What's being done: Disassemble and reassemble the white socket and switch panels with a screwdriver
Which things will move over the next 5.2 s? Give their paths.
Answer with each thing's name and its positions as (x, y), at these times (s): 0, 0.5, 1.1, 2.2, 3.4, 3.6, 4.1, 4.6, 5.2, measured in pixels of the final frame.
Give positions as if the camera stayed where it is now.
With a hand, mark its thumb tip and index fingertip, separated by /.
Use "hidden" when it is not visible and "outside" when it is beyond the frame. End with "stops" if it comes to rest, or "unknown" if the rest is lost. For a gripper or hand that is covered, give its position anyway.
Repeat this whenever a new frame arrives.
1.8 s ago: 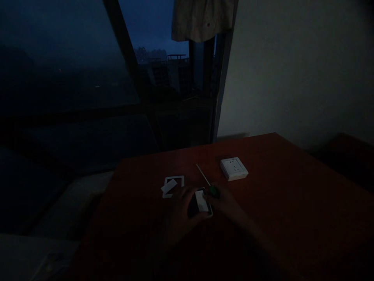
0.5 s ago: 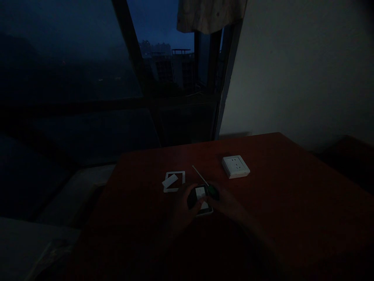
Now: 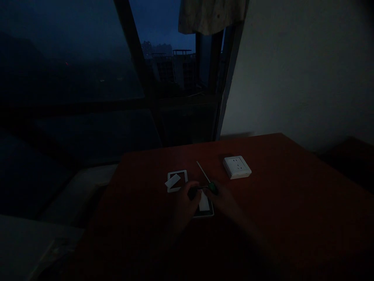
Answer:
green-handled screwdriver: (210, 184) (214, 181) (216, 180) (198, 184) (206, 186) (206, 187) (206, 185) (206, 186) (211, 193)
white switch rocker: (172, 181) (173, 181) (177, 184) (194, 199) (194, 200) (195, 201) stops
left hand: (200, 191)/(200, 185) (175, 179)/(171, 173) (175, 183)/(175, 182) (191, 202)/(192, 188) (194, 202)/(192, 188) (194, 201)/(192, 187) (192, 193)/(194, 190) (192, 201)/(191, 188) (198, 212)/(192, 189)
right hand: (205, 189)/(206, 189) (208, 184)/(209, 188) (210, 184)/(212, 188) (197, 193)/(197, 191) (199, 201)/(201, 186) (199, 200)/(202, 187) (196, 193)/(203, 189) (199, 196)/(202, 187) (205, 209)/(206, 187)

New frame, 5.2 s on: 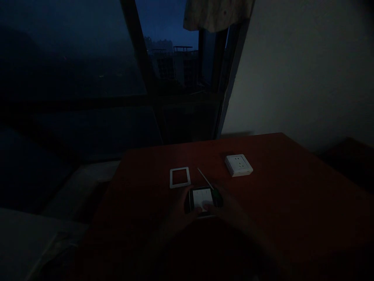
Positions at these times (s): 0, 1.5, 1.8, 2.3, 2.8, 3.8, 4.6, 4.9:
green-handled screwdriver: (213, 190) (221, 184) (219, 186) (219, 187) (220, 189) (228, 199) (248, 212) (245, 204)
switch base with dark face: (203, 201) (204, 199) (204, 200) (204, 201) (203, 201) (203, 196) (219, 166) (220, 166)
white square switch frame: (180, 177) (204, 200) (204, 201) (205, 201) (203, 200) (203, 195) (219, 165) (220, 164)
white switch rocker: (207, 199) (206, 197) (207, 199) (208, 199) (207, 199) (208, 194) (223, 164) (224, 164)
white switch rocker: (198, 200) (199, 198) (199, 199) (200, 201) (199, 200) (199, 196) (216, 165) (217, 165)
left hand: (200, 208)/(194, 186) (196, 212)/(200, 210) (198, 217)/(200, 214) (200, 219)/(200, 199) (199, 214)/(193, 187) (201, 210)/(191, 182) (219, 176)/(213, 158) (220, 176)/(213, 157)
right hand: (207, 205)/(207, 184) (216, 189)/(215, 191) (214, 192)/(213, 191) (213, 194)/(212, 190) (214, 195)/(212, 190) (227, 203)/(222, 201) (250, 216)/(243, 215) (252, 211)/(243, 202)

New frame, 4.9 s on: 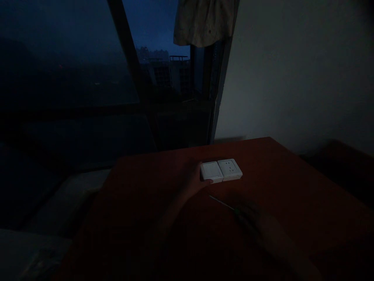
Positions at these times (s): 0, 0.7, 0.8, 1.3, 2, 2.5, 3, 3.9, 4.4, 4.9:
green-handled screwdriver: (235, 210) (227, 184) stops
left hand: (212, 182)/(205, 163) (194, 195)/(191, 183) (194, 198)/(193, 186) (194, 199)/(196, 197) (191, 200)/(195, 199) (189, 200)/(194, 193) (185, 199)/(188, 184) stops
right hand: (242, 216)/(233, 208) (234, 188)/(226, 182) (234, 188)/(226, 182) (233, 189)/(226, 181) (184, 196)/(184, 208) (185, 198)/(182, 204) (186, 200)/(180, 189) stops

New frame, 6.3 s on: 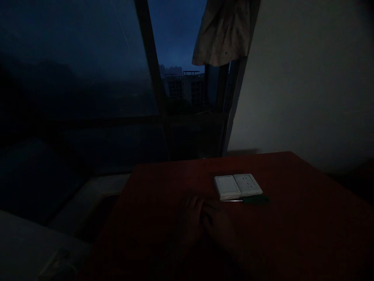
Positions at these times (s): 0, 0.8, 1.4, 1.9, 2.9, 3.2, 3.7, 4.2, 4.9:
green-handled screwdriver: (245, 200) (247, 205) (274, 188) (259, 181) (238, 199) (241, 257) (234, 266) (228, 268) (226, 264)
switch base with dark face: (227, 187) (227, 187) (227, 187) (225, 187) (198, 213) (199, 214) (199, 213) (198, 211) (197, 210)
white square switch frame: (227, 185) (227, 185) (227, 185) (225, 186) (198, 212) (198, 213) (199, 212) (198, 210) (197, 209)
white switch rocker: (230, 185) (230, 185) (230, 185) (229, 185) (201, 209) (202, 211) (202, 211) (201, 208) (200, 208)
white switch rocker: (223, 186) (223, 186) (223, 186) (222, 186) (193, 212) (194, 215) (195, 214) (194, 211) (193, 211)
white socket panel: (248, 184) (248, 184) (248, 184) (245, 185) (217, 202) stops
left hand: (200, 215)/(205, 200) (204, 213)/(208, 203) (208, 206)/(204, 191) (225, 199)/(218, 176) (201, 233)/(195, 197) (201, 228)/(200, 198) (202, 229)/(199, 201) (201, 225)/(198, 199) (200, 223)/(197, 198)
right hand: (206, 216)/(197, 210) (257, 211)/(250, 202) (274, 198)/(272, 191) (253, 182)/(252, 186) (237, 210)/(236, 200) (248, 279)/(241, 256) outside/(235, 259) outside/(228, 268) (231, 274)/(225, 262)

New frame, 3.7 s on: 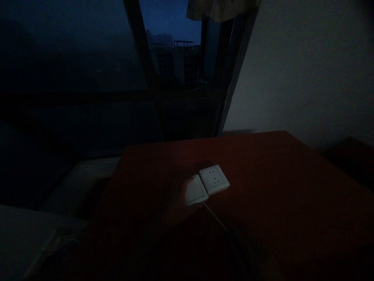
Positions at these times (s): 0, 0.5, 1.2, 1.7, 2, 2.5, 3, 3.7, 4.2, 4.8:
green-handled screwdriver: (228, 232) (222, 233) (221, 231) (220, 229) (221, 227) (218, 228) (222, 228) (231, 207) (231, 199) (232, 191)
switch base with dark face: (195, 190) (194, 188) (193, 188) (192, 187) (191, 187) (191, 187) (196, 194) (197, 192) (196, 197) (196, 199)
white square switch frame: (195, 190) (194, 188) (193, 187) (192, 186) (191, 186) (191, 185) (181, 180) (169, 181) stops
white switch rocker: (199, 188) (197, 186) (196, 186) (195, 184) (194, 184) (194, 184) (199, 190) (200, 189) (200, 195) (199, 196)
white switch rocker: (191, 191) (190, 189) (189, 189) (188, 188) (187, 188) (187, 187) (192, 195) (193, 192) (193, 198) (193, 199)
left hand: (199, 204)/(195, 179) (197, 200)/(194, 178) (197, 199)/(193, 176) (196, 198)/(191, 175) (195, 198)/(190, 175) (195, 197)/(190, 173) (187, 189)/(179, 168) (202, 201)/(198, 179) (204, 210)/(202, 184) (203, 211)/(202, 185)
right hand: (231, 251)/(228, 226) (227, 249)/(221, 233) (225, 238)/(219, 229) (226, 233)/(219, 228) (225, 237)/(219, 222) (222, 227)/(214, 233) (224, 235)/(220, 224) (241, 218)/(230, 208) unknown

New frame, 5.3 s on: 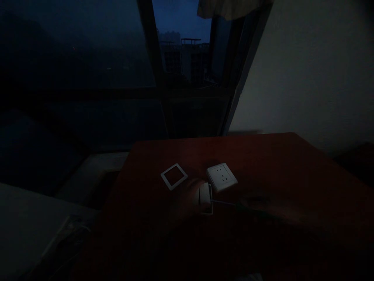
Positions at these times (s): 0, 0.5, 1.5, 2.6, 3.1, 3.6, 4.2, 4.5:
green-handled screwdriver: (237, 205) (239, 212) hidden (232, 220) (240, 206) (235, 186) (231, 185) (229, 185)
white switch rocker: (205, 194) (179, 177) stops
white switch rocker: (196, 196) (194, 196) (195, 197) (169, 173) stops
left hand: (208, 206)/(208, 183) (182, 183)/(179, 167) (197, 212)/(202, 185) (170, 178)/(175, 164) (201, 213)/(203, 184) (202, 210)/(201, 182) (204, 211)/(203, 182) (206, 212)/(203, 182)
right hand: (244, 202)/(241, 208) (247, 213)/(238, 211) unknown

